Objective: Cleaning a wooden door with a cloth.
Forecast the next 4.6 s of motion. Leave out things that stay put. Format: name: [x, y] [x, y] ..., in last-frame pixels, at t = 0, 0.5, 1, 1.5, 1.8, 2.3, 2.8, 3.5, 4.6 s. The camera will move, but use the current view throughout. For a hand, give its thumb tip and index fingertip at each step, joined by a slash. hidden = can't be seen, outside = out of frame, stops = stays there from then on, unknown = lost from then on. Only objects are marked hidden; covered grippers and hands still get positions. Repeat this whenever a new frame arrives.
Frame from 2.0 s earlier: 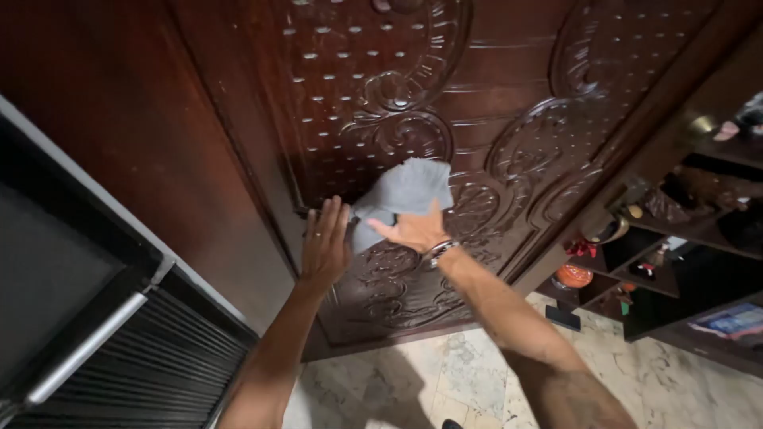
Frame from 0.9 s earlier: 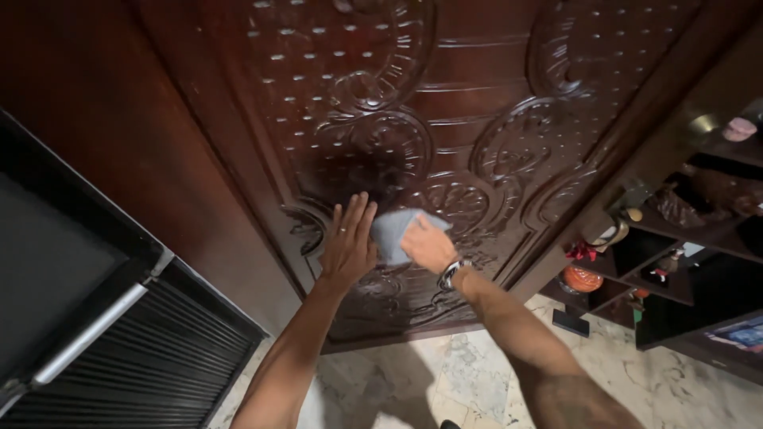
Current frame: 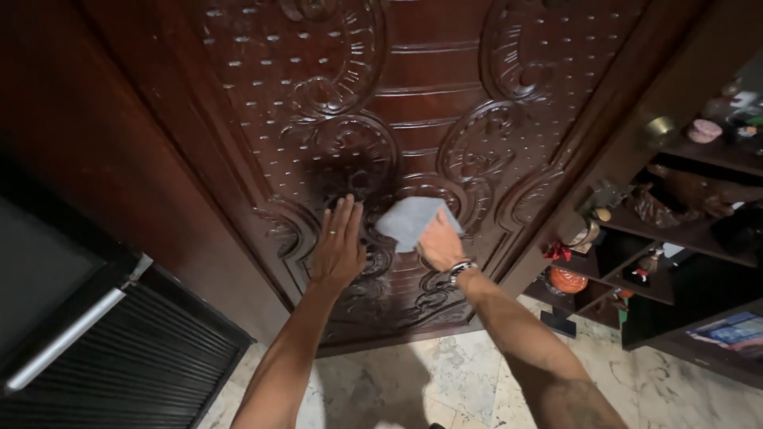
gray cleaning cloth: [416, 222] [418, 228] [400, 232] [402, 215] [431, 238] [390, 222] [443, 203] [451, 216] [449, 201]
left hand: [360, 238]/[359, 205] [360, 245]/[359, 215] [369, 246]/[369, 211] [368, 250]/[366, 231] [355, 247]/[360, 216] [373, 256]/[359, 238] [372, 247]/[374, 218] [367, 247]/[370, 233] [390, 255]/[390, 250]
right hand: [416, 238]/[401, 220] [423, 240]/[411, 222] [395, 249]/[387, 225] [401, 224]/[397, 217] [440, 250]/[440, 247] [390, 243]/[385, 227] [438, 221]/[429, 200] [453, 230]/[449, 214] [437, 212]/[446, 212]

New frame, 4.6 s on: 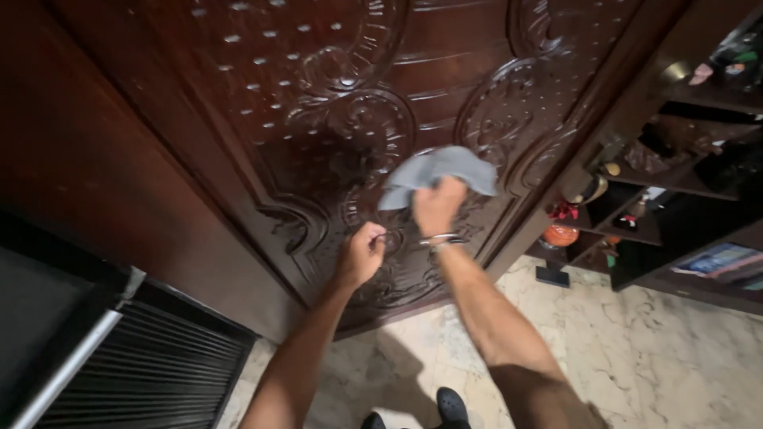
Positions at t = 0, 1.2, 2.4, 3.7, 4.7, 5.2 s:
gray cleaning cloth: [438, 174] [477, 199] [486, 188] [390, 229] [431, 221] [356, 185]
left hand: [383, 237]/[382, 232] [396, 225]/[393, 215] [405, 233]/[401, 223] [309, 245]/[307, 238] [330, 244]/[329, 238] [355, 246]/[350, 247]
right hand: [427, 187]/[436, 186] [461, 221]/[461, 213] [484, 189]/[480, 178] [387, 226]/[382, 211] [437, 229]/[435, 218] [349, 203]/[338, 186]

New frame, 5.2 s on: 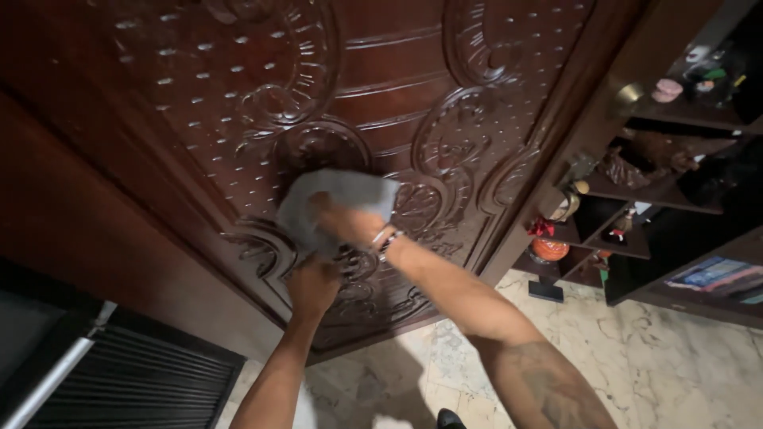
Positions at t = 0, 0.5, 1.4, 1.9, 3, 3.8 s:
gray cleaning cloth: [331, 206] [406, 225] [494, 221] [501, 169] [492, 178] [482, 184]
left hand: [330, 266]/[326, 267] [353, 256]/[342, 240] [448, 244]/[443, 226] [469, 221]/[466, 207] [398, 234]/[396, 217] [384, 245]/[387, 235]
right hand: [324, 223]/[314, 208] [406, 232]/[398, 220] [491, 227]/[492, 224] [501, 181]/[500, 168] [450, 180]/[470, 168] [465, 170]/[485, 155]

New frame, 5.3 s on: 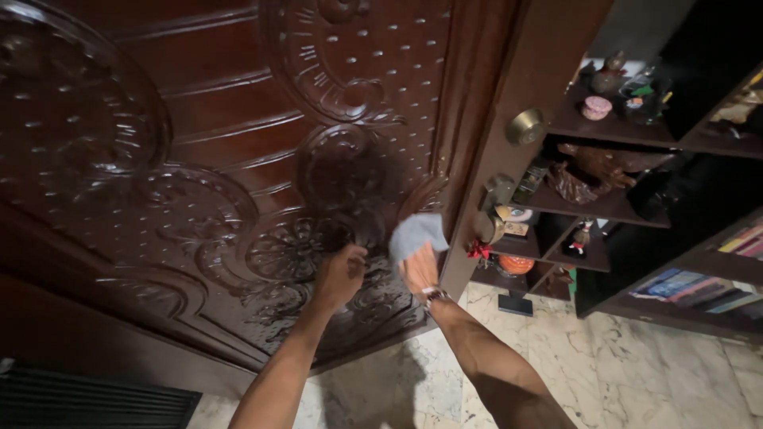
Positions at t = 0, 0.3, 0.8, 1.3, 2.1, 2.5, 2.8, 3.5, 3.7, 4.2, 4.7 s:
gray cleaning cloth: [417, 238] [429, 208] [434, 234] [439, 200] [403, 232] [402, 236] [418, 215] [406, 250] [413, 243] [426, 245] [324, 235]
left hand: [361, 264]/[363, 250] [364, 264]/[366, 252] [369, 266]/[371, 254] [366, 261]/[366, 245] [339, 259]/[341, 249] [336, 270]/[334, 253] [333, 269]/[333, 255] [334, 272]/[335, 260] [336, 269]/[336, 259] [333, 276]/[330, 262] [267, 280]/[265, 261]
right hand: [402, 262]/[401, 235] [399, 221]/[409, 198] [421, 250]/[414, 235] [422, 214]/[420, 205] [407, 247]/[398, 238] [407, 250]/[395, 244] [412, 223]/[417, 214] [402, 259]/[410, 236] [408, 239]/[420, 225] [416, 243]/[431, 230] [302, 228]/[310, 206]

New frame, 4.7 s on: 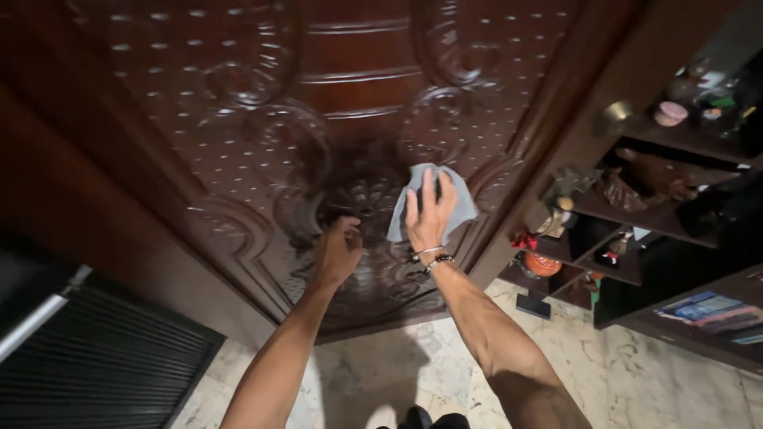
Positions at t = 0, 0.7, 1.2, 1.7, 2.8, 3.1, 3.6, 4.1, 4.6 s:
gray cleaning cloth: [432, 201] [323, 199] [301, 234] [247, 212] [257, 250] [260, 231] [270, 221] [205, 201] [146, 255]
left hand: [356, 238]/[355, 221] [259, 239]/[257, 229] [221, 260]/[219, 248] [209, 250]/[205, 236] [176, 268]/[178, 259] [173, 266]/[173, 257] [186, 261]/[185, 248] [170, 257]/[172, 244] [95, 265]/[83, 263]
right hand: [409, 192]/[425, 172] [309, 217]/[285, 202] [289, 249]/[266, 237] [238, 218]/[212, 196] [244, 264]/[226, 253] [223, 234]/[227, 230] [269, 230]/[243, 211] [199, 212]/[162, 197] [134, 269]/[115, 251]

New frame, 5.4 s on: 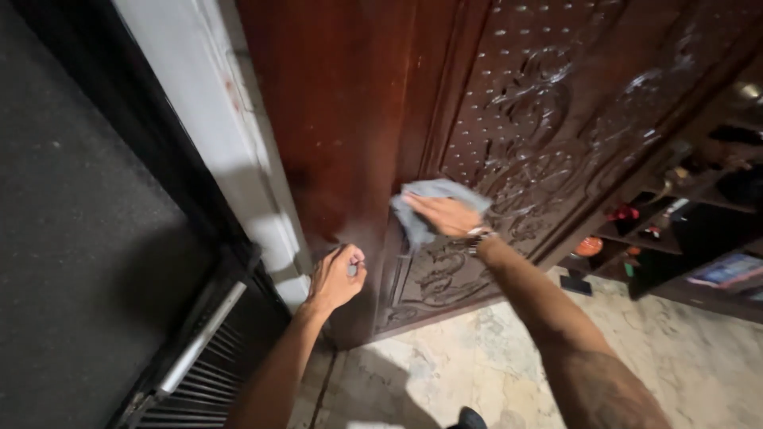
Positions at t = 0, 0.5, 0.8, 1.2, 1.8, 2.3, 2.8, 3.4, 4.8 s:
gray cleaning cloth: [436, 209] [480, 189] [499, 214] [558, 180] [468, 235] [447, 291] [421, 309] [440, 298] [418, 260]
left hand: [360, 264]/[357, 256] [425, 244]/[424, 233] [446, 241]/[440, 229] [454, 245]/[442, 231] [472, 241]/[443, 209] [435, 269]/[416, 265] [435, 289]/[427, 278] [435, 282]/[436, 283] [397, 280]/[386, 263]
right hand: [425, 216]/[403, 206] [465, 191]/[453, 170] [492, 220]/[471, 211] [549, 191]/[539, 177] [486, 221]/[469, 212] [466, 283]/[460, 270] [435, 310]/[432, 301] [467, 279]/[471, 279] [404, 263]/[395, 253]

